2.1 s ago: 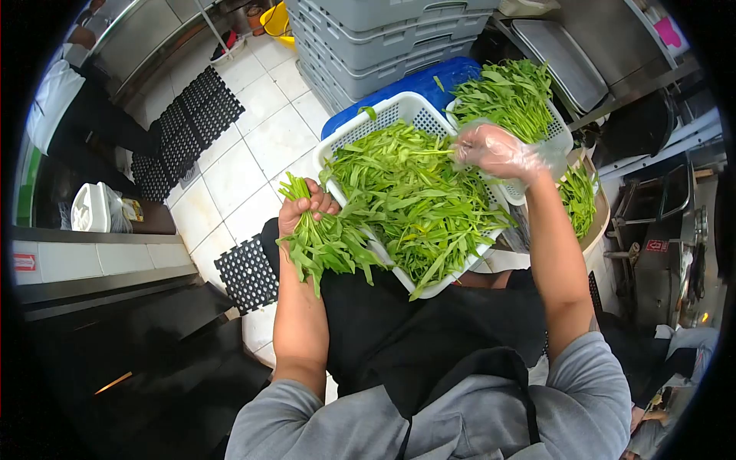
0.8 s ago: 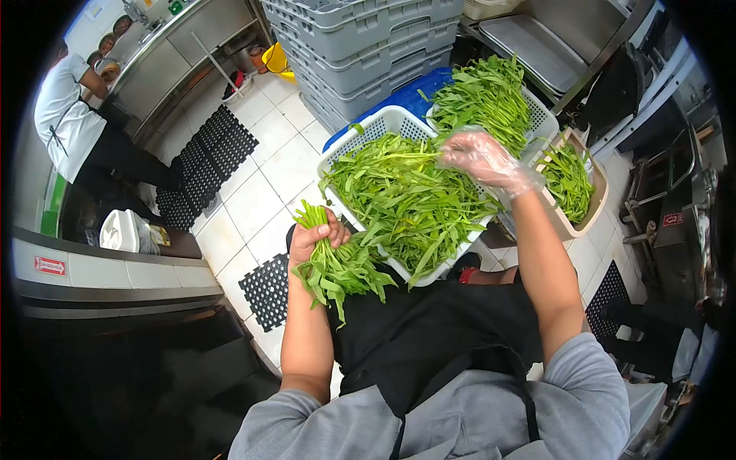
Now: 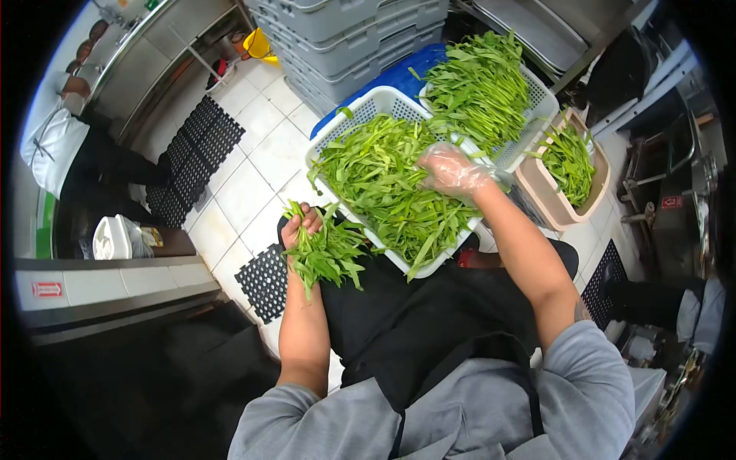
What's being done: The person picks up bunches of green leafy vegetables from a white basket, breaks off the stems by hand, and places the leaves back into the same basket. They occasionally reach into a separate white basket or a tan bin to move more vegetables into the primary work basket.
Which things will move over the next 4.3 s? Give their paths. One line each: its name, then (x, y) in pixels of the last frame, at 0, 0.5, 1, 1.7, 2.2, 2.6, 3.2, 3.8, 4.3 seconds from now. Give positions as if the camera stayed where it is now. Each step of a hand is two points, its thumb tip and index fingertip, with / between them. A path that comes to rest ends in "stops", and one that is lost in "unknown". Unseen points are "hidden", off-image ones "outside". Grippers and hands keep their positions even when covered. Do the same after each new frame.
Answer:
bunch of leafy green stalks: (323, 245) (330, 249) (328, 250) (324, 277) (364, 255) (394, 219) (367, 202) (363, 213) (386, 204)
small handful of leafy greens: (403, 175) (399, 143) (399, 163) hidden hidden hidden hidden hidden hidden
single leafy green stalk: hidden hidden hidden hidden hidden hidden hidden (444, 165) (461, 123)
left hand: (291, 215)/(302, 208) (301, 218)/(311, 211) (303, 216)/(313, 209) (298, 251)/(304, 246) (368, 218)/(362, 215) (415, 193)/(405, 179) (391, 174)/(378, 162) (379, 179)/(365, 163) (412, 196)/(406, 180)
right hand: (424, 183)/(425, 165) (439, 166)/(436, 149) (442, 166)/(430, 150) (472, 185)/(472, 172) (441, 185)/(445, 177) (452, 183)/(447, 171) (466, 174)/(467, 168) (469, 174)/(462, 152) (493, 149)/(484, 140)

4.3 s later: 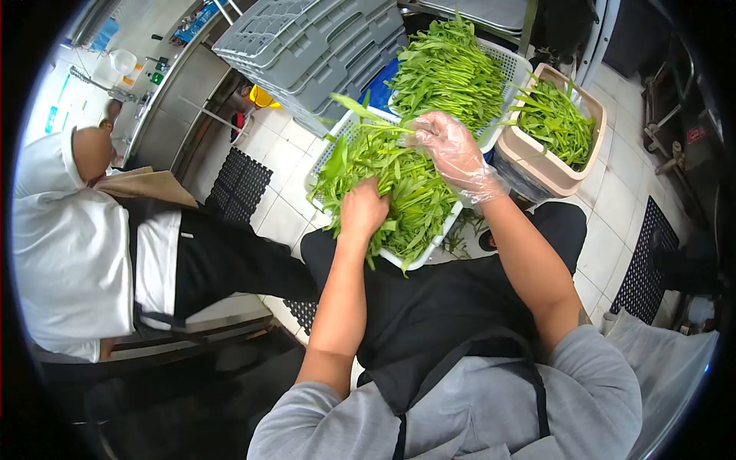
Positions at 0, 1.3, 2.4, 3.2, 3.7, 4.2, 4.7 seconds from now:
bunch of leafy green stalks: (362, 207) (331, 214) (336, 212) (292, 226) (337, 236) (345, 212) (373, 211)
left hand: (383, 195)/(376, 183) (337, 182)/(327, 176) (341, 182)/(338, 175) (256, 209)/(258, 200) (339, 212)/(333, 209) (367, 184)/(358, 174) (396, 183)/(386, 175)
right hand: (416, 131)/(411, 126) (435, 144)/(432, 135) (386, 153)/(379, 125) (425, 191)/(423, 186) (432, 196)/(435, 192) (417, 169)/(416, 163) (412, 179)/(413, 174)

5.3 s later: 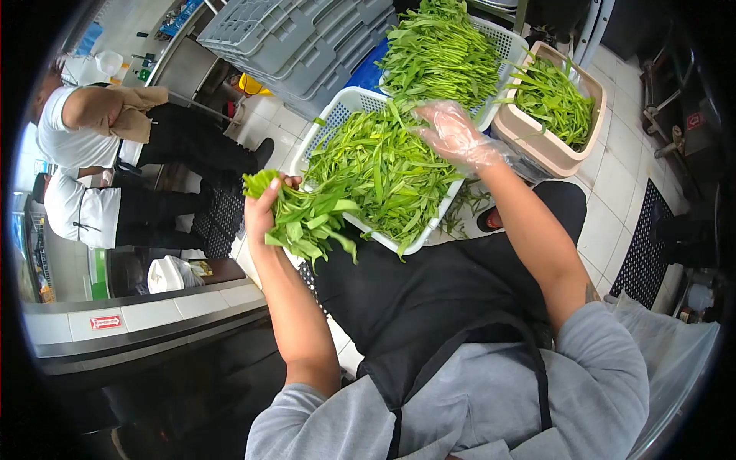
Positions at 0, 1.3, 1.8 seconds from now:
bunch of leafy green stalks: (301, 214) (347, 181) (339, 180)
left hand: (276, 180)/(280, 175) (363, 166)/(357, 152) (356, 160)/(347, 153)
right hand: (420, 129)/(417, 110) (397, 145)/(403, 142) (389, 148)/(390, 141)

